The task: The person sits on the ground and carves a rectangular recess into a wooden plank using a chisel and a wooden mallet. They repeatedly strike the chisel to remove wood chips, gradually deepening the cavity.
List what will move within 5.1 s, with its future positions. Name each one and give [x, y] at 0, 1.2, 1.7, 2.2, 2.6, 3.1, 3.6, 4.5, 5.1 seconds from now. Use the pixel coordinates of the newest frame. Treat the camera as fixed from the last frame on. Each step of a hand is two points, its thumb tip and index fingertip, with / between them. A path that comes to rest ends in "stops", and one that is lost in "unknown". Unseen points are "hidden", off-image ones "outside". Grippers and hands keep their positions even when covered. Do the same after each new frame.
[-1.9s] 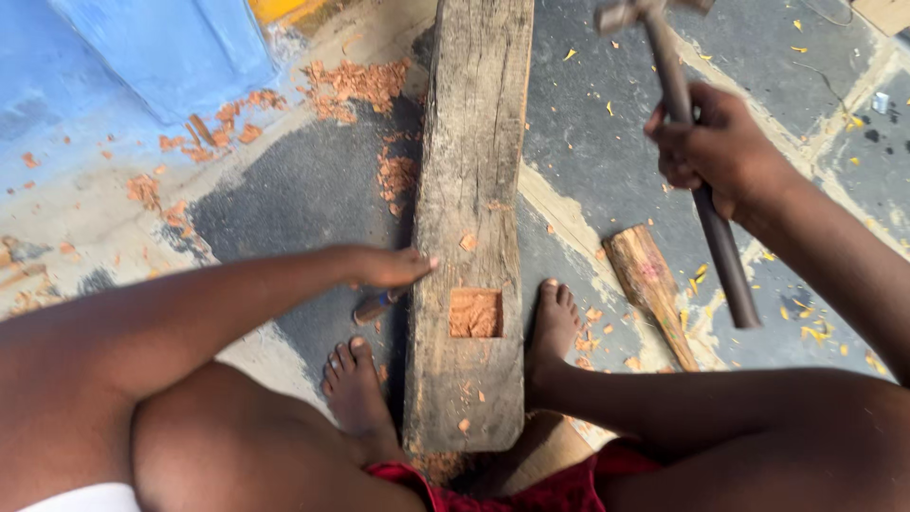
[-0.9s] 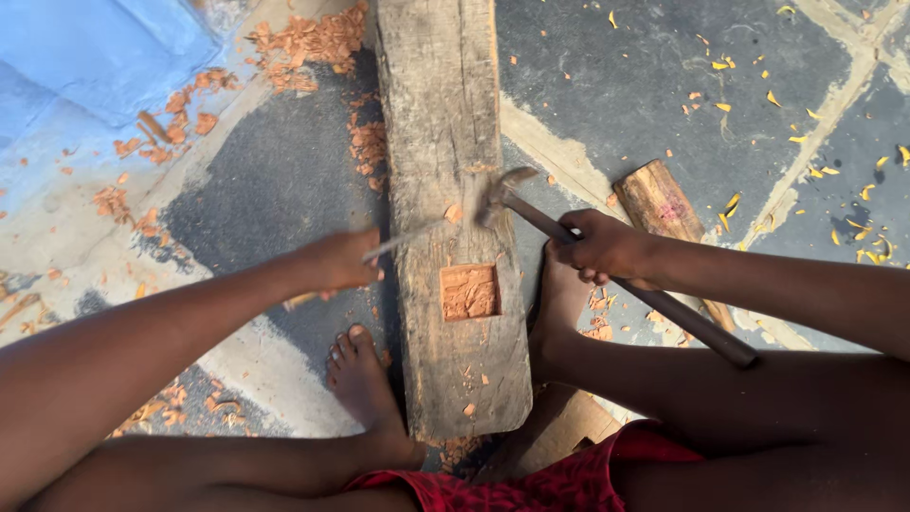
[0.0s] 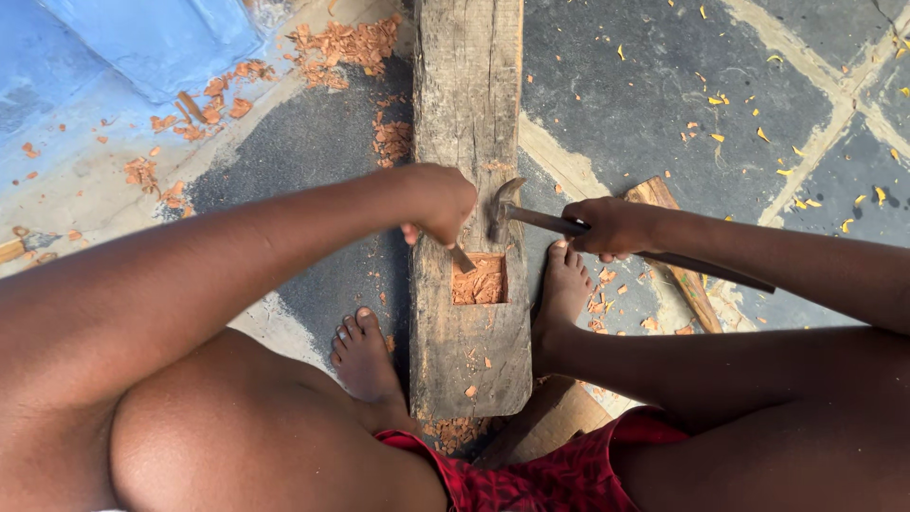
wooden-handled chisel: [445, 238] [479, 205] [470, 207] [472, 198] [475, 198] [482, 200] [473, 203] stops
metal claw hammer: [619, 242] [653, 122] [614, 199] [632, 186] [602, 200] [633, 200] [674, 210] [643, 208] [695, 79]
left hand: [439, 242]/[432, 235] [492, 205]/[497, 186] [487, 202]/[488, 180] [492, 195]/[495, 178] [489, 195]/[490, 179] [500, 198]/[502, 172] [492, 197]/[492, 178] [488, 201]/[486, 178] [484, 200]/[480, 179]
right hand: [572, 244]/[575, 241] [614, 119]/[631, 98] [559, 174]/[584, 199] [579, 148]/[597, 178] [572, 182]/[579, 172] [577, 163]/[593, 174] [608, 161]/[619, 184] [582, 163]/[589, 181] [634, 81]/[636, 113]

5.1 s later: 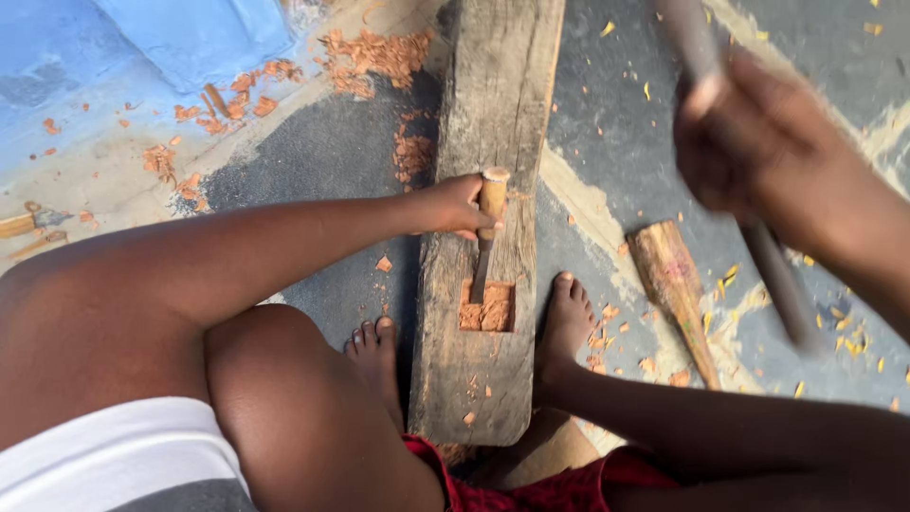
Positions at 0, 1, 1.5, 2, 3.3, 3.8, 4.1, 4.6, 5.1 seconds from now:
metal claw hammer: [732, 149] [683, 171] [638, 210] [639, 279] [615, 285] [617, 275] [632, 263] [633, 232] [632, 230]
left hand: [500, 226]/[497, 203] [506, 235]/[502, 205] [508, 232]/[511, 208] [498, 230]/[498, 206] [503, 261]/[510, 237] [493, 249]/[498, 233] [495, 252]/[503, 236] [500, 244]/[498, 232] [510, 238]/[510, 219]
right hand: [671, 142]/[669, 172] [646, 166]/[646, 181] [607, 196]/[623, 209] [594, 223]/[604, 225] [570, 257]/[581, 273] [590, 287]/[598, 274] [599, 270]/[615, 263] [652, 237]/[666, 227] [638, 250]/[666, 247]

